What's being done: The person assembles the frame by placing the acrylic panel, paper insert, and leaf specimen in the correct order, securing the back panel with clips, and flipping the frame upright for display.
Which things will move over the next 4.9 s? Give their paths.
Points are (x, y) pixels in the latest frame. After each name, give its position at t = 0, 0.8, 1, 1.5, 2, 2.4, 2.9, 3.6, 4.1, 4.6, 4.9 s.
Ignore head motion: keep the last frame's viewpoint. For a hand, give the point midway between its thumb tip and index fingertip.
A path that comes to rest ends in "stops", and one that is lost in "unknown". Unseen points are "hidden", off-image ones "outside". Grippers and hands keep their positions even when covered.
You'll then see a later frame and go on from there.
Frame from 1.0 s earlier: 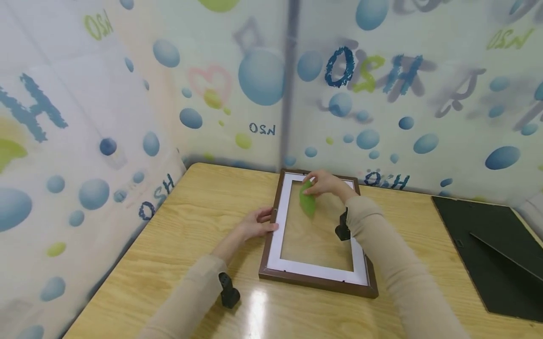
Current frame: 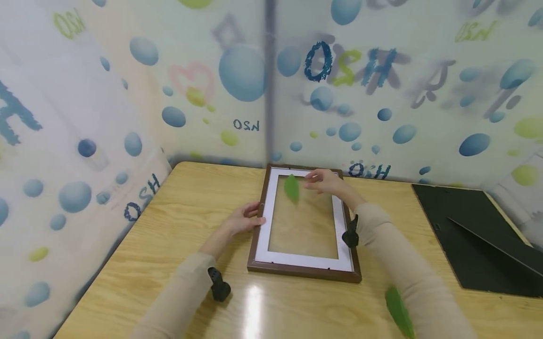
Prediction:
green leaf: (398, 310) (398, 310) (398, 310) (401, 306) (396, 293) (385, 262) (380, 236) (352, 210) (336, 201) (327, 196) (325, 192)
right hand: (301, 182) (369, 238) (379, 253) (392, 283) (395, 278) (387, 247) (375, 221) (347, 198) (332, 189) (325, 186) (325, 182)

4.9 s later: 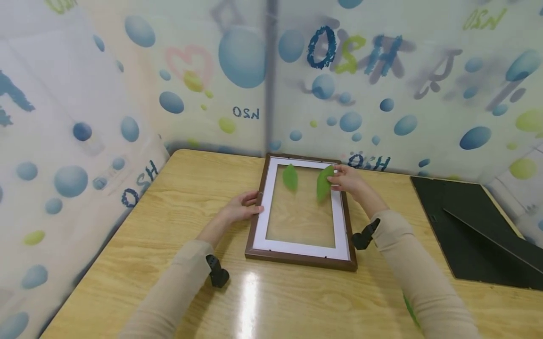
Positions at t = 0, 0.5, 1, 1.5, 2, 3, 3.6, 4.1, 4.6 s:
green leaf: (410, 309) (410, 309) (410, 309) (410, 309) (410, 309) (410, 309) (418, 300) (409, 272) (387, 246)
right hand: (324, 173) (318, 171) (319, 167) (332, 171) (356, 201) (403, 263) (417, 281) (408, 257) (382, 230)

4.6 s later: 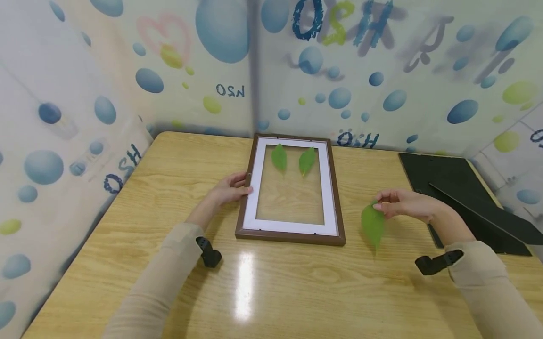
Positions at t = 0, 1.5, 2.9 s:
green leaf: (373, 224) (303, 189) (289, 197)
right hand: (369, 208) (299, 174) (303, 173)

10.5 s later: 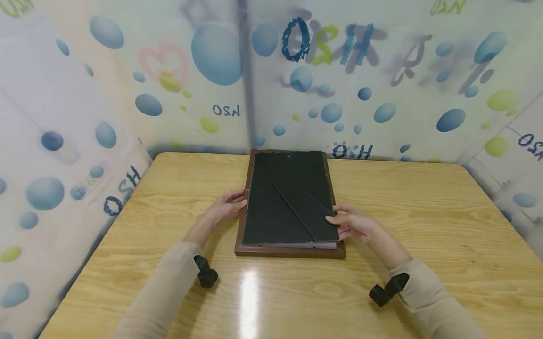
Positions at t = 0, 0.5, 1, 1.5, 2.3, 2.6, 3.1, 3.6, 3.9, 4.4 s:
right hand: (324, 215) (323, 212) (318, 214) (309, 214) (328, 198) stops

